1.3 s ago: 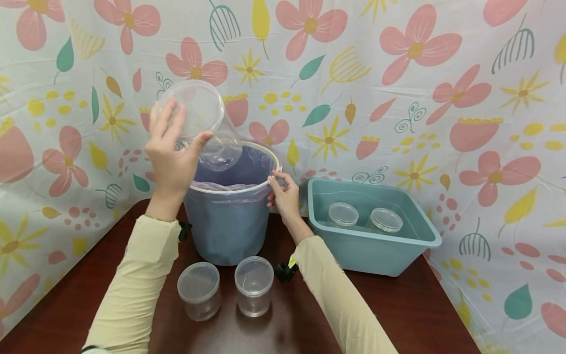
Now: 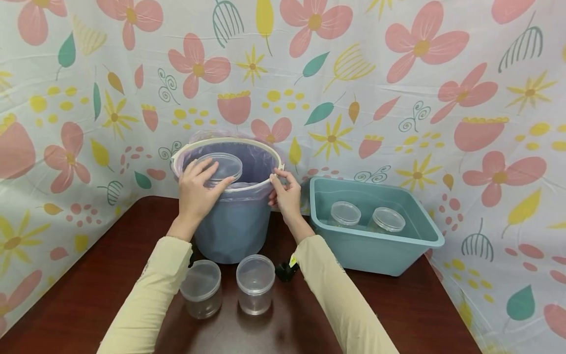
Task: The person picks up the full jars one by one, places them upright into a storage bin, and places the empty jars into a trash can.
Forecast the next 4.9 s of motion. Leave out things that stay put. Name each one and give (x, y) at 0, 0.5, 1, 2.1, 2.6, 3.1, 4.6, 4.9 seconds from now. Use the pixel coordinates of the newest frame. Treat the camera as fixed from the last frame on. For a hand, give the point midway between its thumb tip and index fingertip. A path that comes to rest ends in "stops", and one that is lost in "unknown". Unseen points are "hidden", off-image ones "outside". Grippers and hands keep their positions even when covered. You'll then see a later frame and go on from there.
left hand: (235, 172) (232, 179) (228, 182) (220, 218) (226, 243) (232, 264) (218, 282) (214, 273)

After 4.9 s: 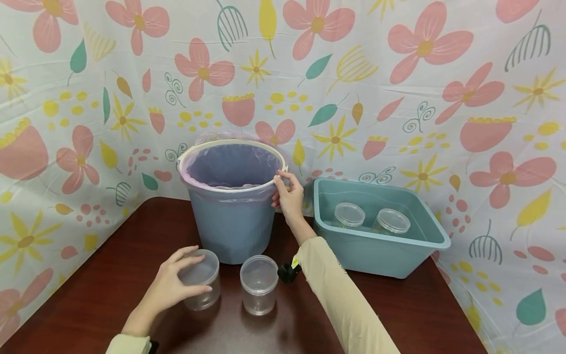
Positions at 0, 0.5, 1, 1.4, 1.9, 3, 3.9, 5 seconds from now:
clear plastic jar with lid: (200, 280) (197, 262) (198, 246) (200, 228) (197, 202) (219, 154) (241, 183) hidden
left hand: (218, 272) (214, 253) (215, 236) (216, 217) (214, 189) (226, 137) (248, 172) (253, 190)

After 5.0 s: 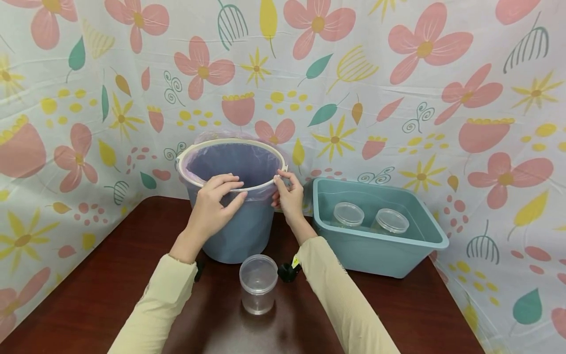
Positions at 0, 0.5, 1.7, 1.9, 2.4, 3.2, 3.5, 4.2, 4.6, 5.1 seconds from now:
clear plastic jar with lid: (258, 285) (258, 285) (258, 285) (257, 284) (257, 286) (253, 269) (247, 259) (238, 230) (232, 212) (224, 177)
left hand: (253, 189) (252, 213) (269, 271) (271, 275) (273, 278) (266, 258) (261, 248) (249, 219) (239, 199) (230, 161)

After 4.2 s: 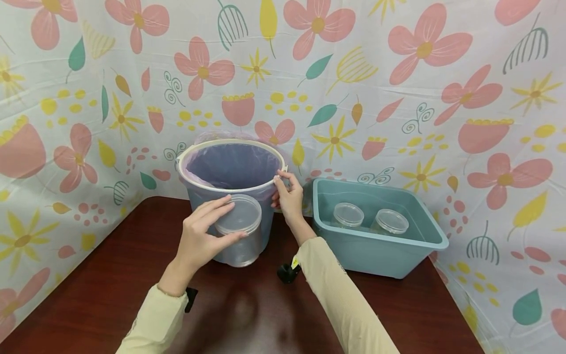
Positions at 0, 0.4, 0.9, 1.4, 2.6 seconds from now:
clear plastic jar with lid: (238, 231) (232, 213) (224, 178) (221, 148) (226, 171)
left hand: (249, 219) (239, 200) (230, 162) (226, 137) (238, 168)

